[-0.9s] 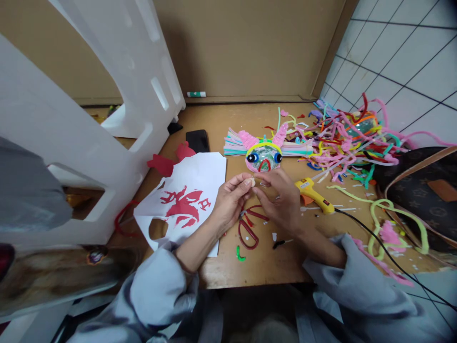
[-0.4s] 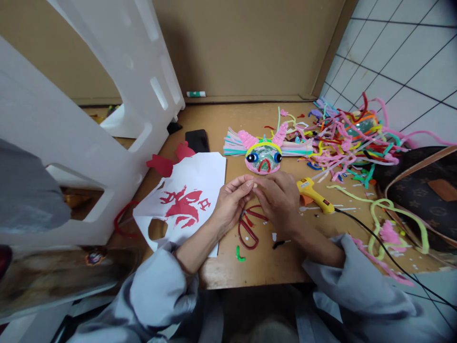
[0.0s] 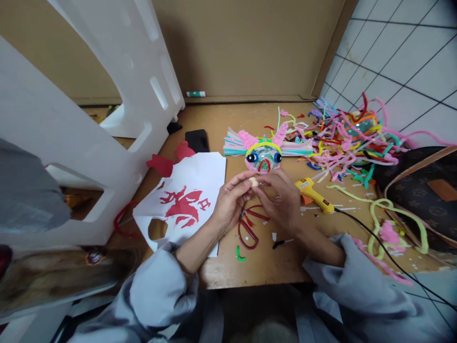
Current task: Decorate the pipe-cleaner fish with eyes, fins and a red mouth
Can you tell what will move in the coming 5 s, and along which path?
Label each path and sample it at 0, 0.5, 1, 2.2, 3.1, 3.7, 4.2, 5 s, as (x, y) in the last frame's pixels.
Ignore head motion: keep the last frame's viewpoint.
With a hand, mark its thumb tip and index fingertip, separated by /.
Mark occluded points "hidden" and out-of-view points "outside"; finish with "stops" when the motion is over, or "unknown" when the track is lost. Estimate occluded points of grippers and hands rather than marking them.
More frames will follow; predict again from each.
left hand: (254, 183)/(253, 175) (255, 182)/(254, 188) (253, 179)/(251, 189) (253, 180)/(253, 187) (251, 179)/(255, 181) (251, 177)/(249, 186) (250, 177)/(249, 183) (255, 181)/(253, 188)
right hand: (256, 185)/(254, 184) (256, 187)/(256, 187) (255, 186)/(254, 186) (256, 185)/(258, 189) (256, 184)/(256, 189) (252, 190)/(248, 190) (261, 183)/(262, 194) (260, 183)/(270, 200)

